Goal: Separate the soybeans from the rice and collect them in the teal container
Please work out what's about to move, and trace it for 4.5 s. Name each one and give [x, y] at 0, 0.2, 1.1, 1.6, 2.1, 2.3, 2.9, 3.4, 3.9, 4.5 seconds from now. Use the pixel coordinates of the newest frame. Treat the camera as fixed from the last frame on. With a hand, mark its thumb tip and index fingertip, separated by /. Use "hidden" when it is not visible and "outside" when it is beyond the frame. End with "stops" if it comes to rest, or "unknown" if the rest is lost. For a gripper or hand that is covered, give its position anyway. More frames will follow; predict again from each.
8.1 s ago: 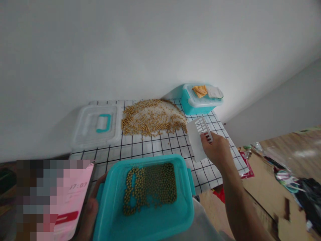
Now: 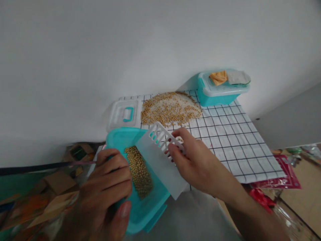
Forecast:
open teal plastic container: [138, 179] [140, 180] [135, 181] [133, 181] [138, 179] [140, 178] [143, 170] [143, 165] stops
white slotted plastic scraper: [163, 158] [154, 157] [144, 138] [154, 150] [152, 141] [153, 141] [192, 130] [212, 143] [213, 144] [204, 142]
right hand: [174, 147]/[171, 141] [161, 142]/[154, 134] [156, 153]/[156, 140] [157, 161]/[158, 160] [154, 158]/[154, 154] [154, 158]/[155, 155] [194, 140]/[191, 137] [219, 137]/[216, 136] [219, 137]/[213, 134] [209, 135]/[206, 133]

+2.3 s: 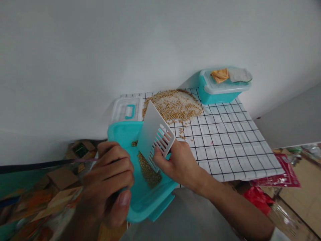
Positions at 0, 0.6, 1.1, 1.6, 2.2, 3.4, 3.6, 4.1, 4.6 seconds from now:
open teal plastic container: [142, 171] [145, 164] [145, 160] [145, 159] [144, 159] [148, 153] [148, 154] [148, 155] [145, 156]
white slotted plastic scraper: [155, 137] [194, 126] [213, 140] [214, 141] [205, 139] [178, 143] [176, 141] [174, 138] [212, 130]
left hand: [131, 184]/[131, 192] [140, 178]/[134, 184] [154, 166]/[147, 171] [159, 164]/[153, 169] [160, 161]/[153, 168] [160, 151]/[157, 162] stops
right hand: [156, 153]/[157, 150] [195, 136]/[192, 133] [220, 134]/[217, 132] [220, 134]/[214, 131] [210, 132]/[207, 130] [186, 137]/[186, 137] [181, 135]/[181, 134] [177, 133]/[178, 132] [216, 125]/[218, 127]

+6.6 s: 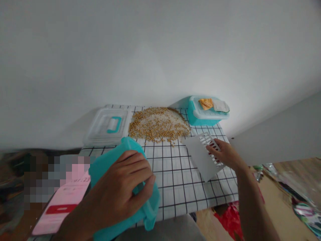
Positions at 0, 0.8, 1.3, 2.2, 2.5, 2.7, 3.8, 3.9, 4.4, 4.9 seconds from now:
white slotted plastic scraper: [205, 155] [194, 160] [185, 166] [165, 167] [175, 161] [191, 155] [182, 159] [181, 159] [189, 166] [190, 159]
right hand: [208, 147]/[209, 149] [197, 151]/[201, 154] [189, 157]/[192, 160] [168, 160]/[170, 161] [181, 155]/[185, 157] [195, 149]/[198, 153] [188, 151]/[190, 155] [187, 151]/[190, 155] [193, 158]/[196, 162] [195, 151]/[197, 154]

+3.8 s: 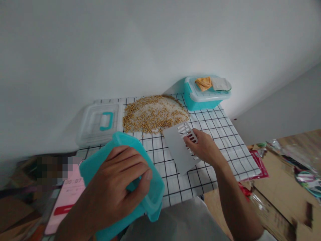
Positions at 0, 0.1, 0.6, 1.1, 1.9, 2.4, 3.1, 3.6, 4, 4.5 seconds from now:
open teal plastic container: [122, 185] [122, 186] [121, 185] [120, 185] [120, 184] [121, 183] [124, 183] [109, 224] [115, 229] [116, 227]
white slotted plastic scraper: [182, 147] [181, 147] [190, 153] [191, 146] [182, 150] [188, 167] [204, 179] [194, 181] [187, 169] [164, 164]
left hand: [149, 175]/[146, 182] [149, 174]/[146, 182] [149, 173]/[145, 182] [149, 175]/[146, 183] [149, 175]/[148, 182] [149, 174]/[141, 184] [149, 175]/[141, 186] [144, 207]/[132, 226] [150, 202]/[139, 224] [150, 202]/[141, 221]
right hand: [187, 138]/[190, 142] [187, 138]/[190, 142] [194, 145]/[197, 148] [195, 137]/[198, 140] [187, 144]/[189, 147] [196, 162]/[197, 164] [214, 177]/[214, 177] [205, 181]/[203, 175] [195, 168]/[195, 166] [173, 157]/[177, 160]

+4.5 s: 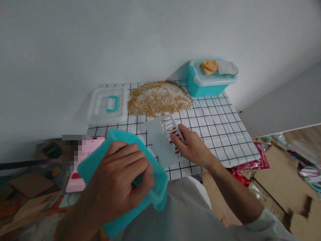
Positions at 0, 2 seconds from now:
white slotted plastic scraper: [165, 141] [184, 118]
right hand: [174, 135]/[177, 138] [188, 109]/[185, 110]

